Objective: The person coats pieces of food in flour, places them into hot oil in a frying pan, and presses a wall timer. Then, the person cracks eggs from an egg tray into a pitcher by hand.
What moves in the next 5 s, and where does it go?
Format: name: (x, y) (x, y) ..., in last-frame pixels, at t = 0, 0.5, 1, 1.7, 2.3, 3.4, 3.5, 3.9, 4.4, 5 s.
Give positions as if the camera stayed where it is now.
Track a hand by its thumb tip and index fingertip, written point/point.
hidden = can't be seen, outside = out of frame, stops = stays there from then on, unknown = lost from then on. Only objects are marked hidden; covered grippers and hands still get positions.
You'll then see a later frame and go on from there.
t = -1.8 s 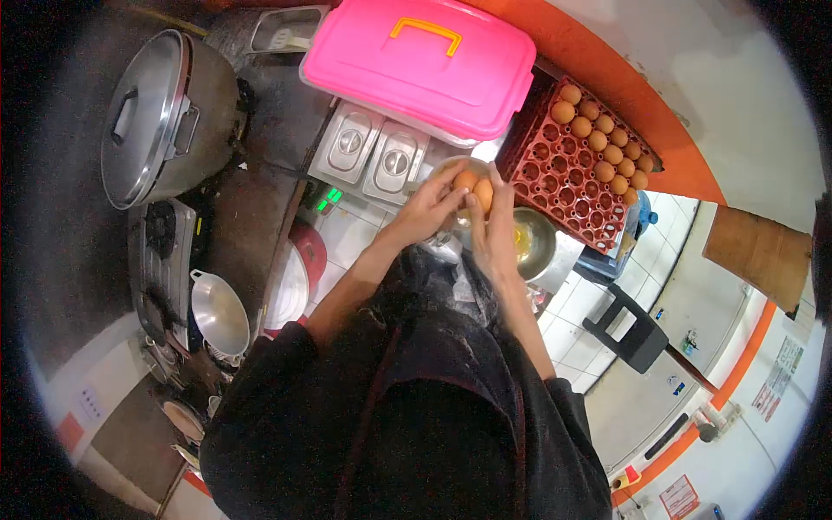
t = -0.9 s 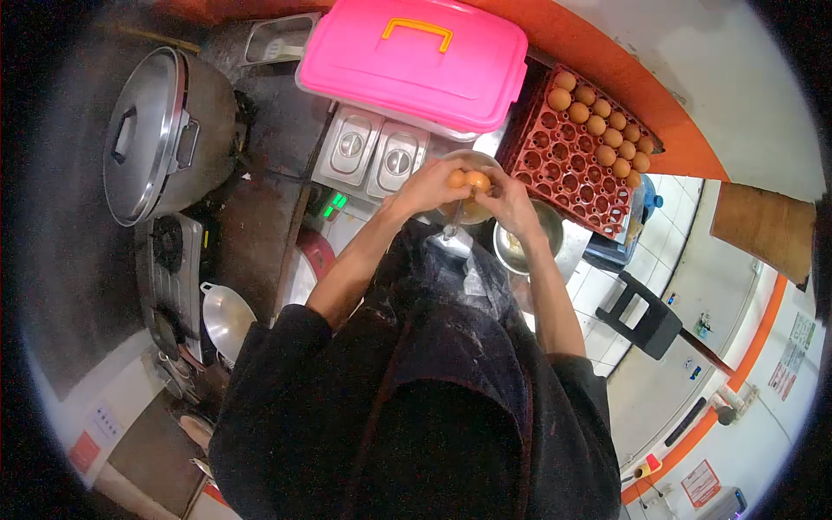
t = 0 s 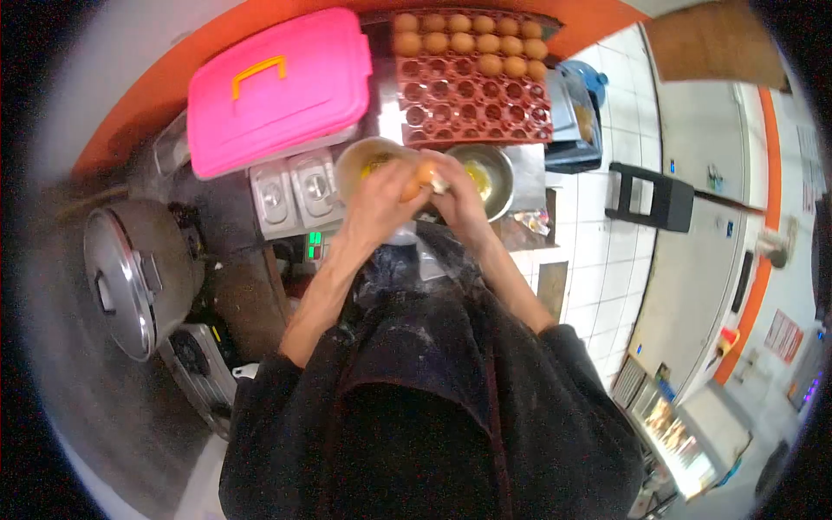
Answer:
brown egg: (411, 188) (490, 212) (372, 200) (355, 190) (362, 180) (338, 184) (340, 185) (439, 189) (417, 175) (336, 191)
brown egg: (490, 64) (490, 64) (489, 64) (490, 66) (390, 155) (361, 167) (361, 168) (448, 176) hidden hidden
left hand: (427, 188)/(424, 159) (515, 228)/(507, 205) (355, 190)/(369, 175) (331, 175)/(355, 167) (341, 166)/(359, 151) (356, 190)/(348, 160) (354, 192)/(347, 159) (454, 192)/(455, 159) (434, 170)/(433, 162) (319, 179)/(335, 173)
right hand: (434, 174)/(424, 161) (579, 219)/(582, 216) (506, 68)/(519, 48) (477, 71)/(493, 58) (372, 169)/(376, 135) (368, 180)/(357, 157) (370, 173)/(360, 153) (467, 167)/(456, 148) (573, 153)/(584, 140) (531, 71)/(542, 61)

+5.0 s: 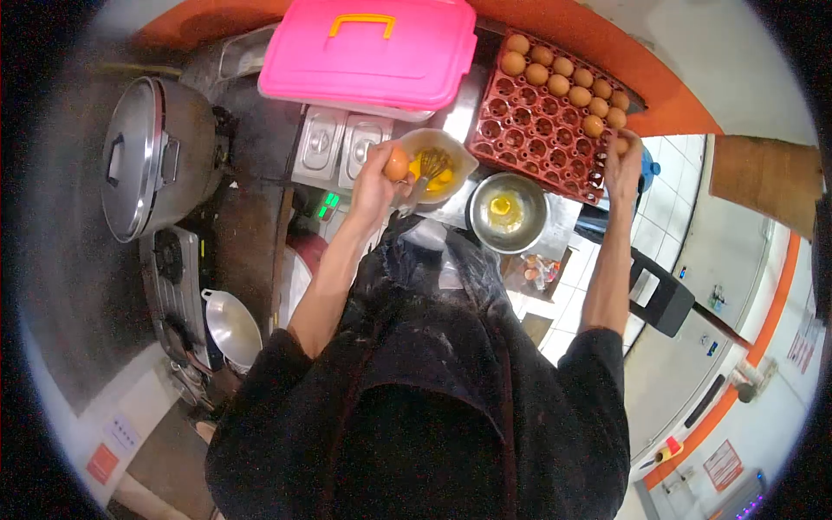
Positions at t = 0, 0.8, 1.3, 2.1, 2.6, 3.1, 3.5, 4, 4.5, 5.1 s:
brown egg: (395, 164) (402, 155) (406, 156) (439, 159) (523, 224) (406, 165) (406, 161) (415, 162) (399, 156) (405, 156)
brown egg: (620, 144) (442, 153) (437, 157) (463, 156) hidden hidden hidden hidden hidden hidden
brown egg: (593, 126) (593, 126) (593, 126) (593, 126) (593, 126) (592, 125) (581, 123) (454, 147) (429, 153) (422, 151)
left hand: (386, 145)/(401, 147) (414, 147)/(417, 134) (430, 169)/(438, 147) (456, 170)/(454, 154) (540, 250)/(543, 225) (399, 140)/(420, 147) (393, 139)/(414, 141) (405, 144)/(423, 137) (420, 162)/(422, 142) (410, 162)/(416, 134)
right hand: (608, 138)/(621, 133) (454, 140)/(444, 138) (436, 161)/(437, 147) (468, 166)/(464, 148) (584, 279)/(578, 271) (578, 128)/(601, 116) (577, 123)/(586, 121) (444, 150)/(456, 130) (427, 162)/(425, 140) (429, 154)/(425, 133)

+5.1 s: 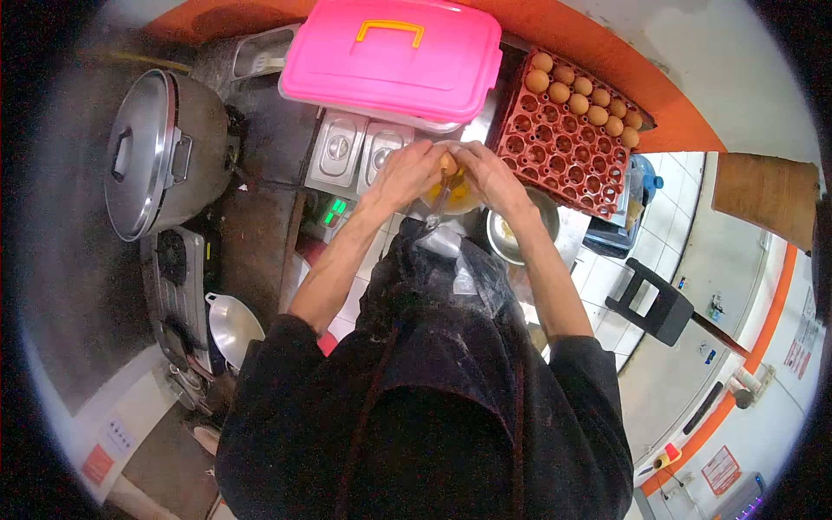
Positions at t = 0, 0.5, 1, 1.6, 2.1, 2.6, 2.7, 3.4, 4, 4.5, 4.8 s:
brown egg: (434, 166) (498, 209) (477, 182) (421, 171) (446, 168) (442, 167) (442, 167) (473, 179) (472, 179) (442, 187) (448, 172)
brown egg: (450, 162) (543, 255) hidden hidden hidden hidden hidden hidden hidden hidden hidden
brown egg: (614, 126) (614, 126) (614, 126) (613, 125) (466, 166) (471, 171) (471, 171) (489, 175) hidden hidden hidden
brown egg: (629, 136) (629, 136) (629, 136) (629, 136) (629, 136) (629, 136) (629, 136) (629, 136) (629, 136) (630, 140) (581, 148)
left hand: (439, 173)/(445, 146) (518, 232)/(522, 196) (502, 187)/(497, 174) (406, 147)/(431, 152) (435, 151)/(456, 149) (465, 182)/(466, 155) (465, 183)/(465, 160) (483, 193)/(490, 164) (501, 192)/(493, 170) (444, 167)/(450, 166) (433, 151)/(456, 155)
right hand: (460, 167)/(455, 145) (561, 251)/(549, 240) (605, 267)/(611, 262) (598, 129)/(617, 107) (467, 170)/(481, 146) (471, 176)/(466, 162) (469, 184)/(467, 161) (492, 174)/(480, 164) (626, 225)/(635, 218) (619, 138)/(641, 130) (585, 147)/(600, 139)

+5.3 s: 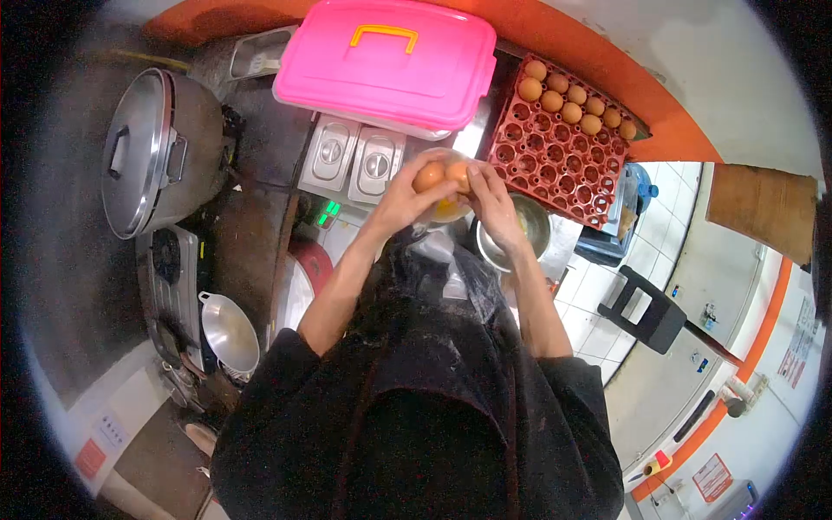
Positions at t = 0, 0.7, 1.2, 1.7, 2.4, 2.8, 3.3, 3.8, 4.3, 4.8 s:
brown egg: (429, 175) (424, 175) (418, 170) (420, 169) (434, 183) (520, 239) (489, 217) (411, 204) (425, 190) (430, 182)
brown egg: (459, 175) (443, 172) (445, 163) (440, 162) (455, 178) (535, 263) hidden hidden hidden hidden
brown egg: (627, 130) (627, 130) (627, 130) (627, 130) (627, 130) (627, 130) (627, 130) (627, 127) (593, 147) (468, 171)
left hand: (445, 176)/(449, 154) (436, 189)/(440, 157) (437, 181)/(439, 151) (434, 179)/(439, 147) (462, 197)/(460, 159) (539, 255)/(544, 227) (509, 196)/(509, 201) (408, 177)/(425, 184) (411, 167)/(433, 171) (423, 159)/(438, 154)
right hand: (471, 170)/(461, 163) (453, 188)/(441, 154) (451, 176)/(452, 145) (452, 182)/(443, 143) (465, 194)/(456, 168) (556, 267)/(536, 252) (620, 256)/(631, 249) (622, 135)/(634, 114) (602, 146)/(605, 134) (471, 173)/(471, 155)

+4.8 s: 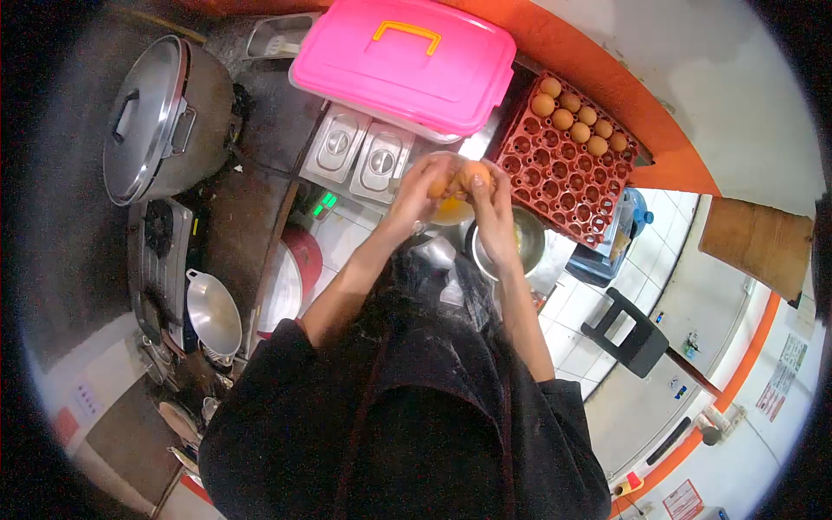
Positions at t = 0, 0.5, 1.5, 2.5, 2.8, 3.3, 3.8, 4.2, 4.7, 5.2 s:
brown egg: (437, 183) (427, 175) (496, 233) (419, 179) (450, 182) (438, 177) (428, 180) (424, 177) (490, 226) (471, 193)
brown egg: (476, 177) (453, 175) (533, 300) hidden hidden hidden hidden hidden hidden hidden
brown egg: (597, 146) (597, 146) (597, 146) (603, 151) (498, 171) (468, 171) (454, 180) (445, 177) (505, 226) hidden
left hand: (433, 160)/(448, 157) (450, 184)/(452, 163) (515, 257)/(524, 221) (407, 151)/(430, 158) (436, 157)/(455, 158) (429, 153)/(448, 155) (453, 193)/(453, 169) (441, 191)/(441, 167) (502, 243)/(512, 209) (502, 204)/(492, 189)
right hand: (480, 179)/(481, 162) (460, 187)/(458, 163) (547, 294)/(539, 287) (600, 147)/(608, 141) (494, 180)/(509, 156) (469, 171)/(475, 159) (462, 193)/(463, 172) (459, 194)/(456, 166) (516, 215)/(507, 201) (606, 258)/(614, 250)

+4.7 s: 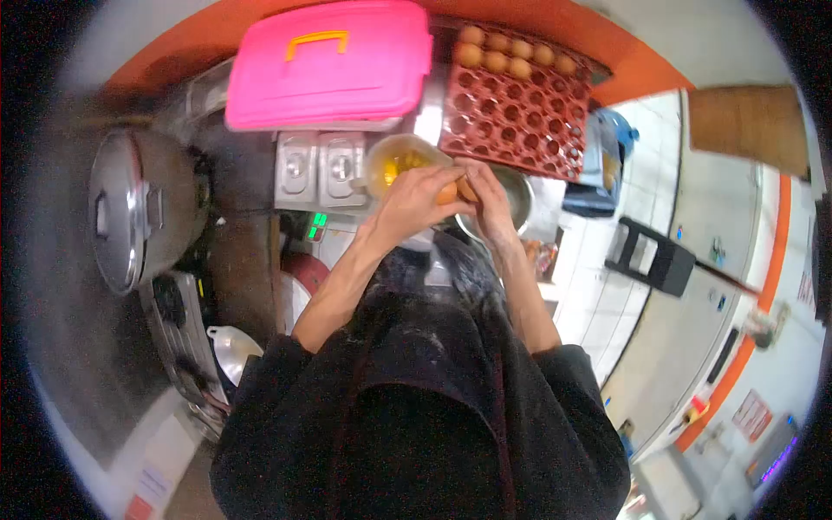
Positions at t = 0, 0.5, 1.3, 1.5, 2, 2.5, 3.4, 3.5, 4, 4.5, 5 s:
brown egg: (446, 194) (415, 168) (395, 165) (392, 167) (385, 172) (387, 174) (470, 187) (442, 180) (342, 186) (393, 177) (381, 171)
brown egg: (566, 64) (566, 64) (511, 104) (413, 159) (416, 153) (413, 160) hidden hidden hidden hidden hidden
brown egg: (520, 68) (520, 68) (520, 68) (520, 68) (520, 68) (520, 68) (520, 68) (520, 68) (521, 70) (429, 151) (410, 161)
left hand: (465, 206)/(464, 169) (449, 168)/(437, 156) (373, 147)/(397, 144) (384, 148)/(402, 138) (386, 149)/(397, 152) (390, 157)/(397, 159) (488, 166)/(490, 175) (452, 152)/(460, 164) (326, 164)/(345, 164) (375, 157)/(395, 150) (403, 169)/(399, 147)
right hand: (472, 174)/(460, 162) (590, 187)/(597, 176) (508, 110)/(519, 92) (414, 167)/(425, 140) (412, 154)/(410, 144) (404, 168)/(401, 151) (589, 142)/(597, 131) (549, 103)/(557, 83) (507, 75)/(519, 53) (412, 163)/(422, 135) (420, 151)/(416, 145)

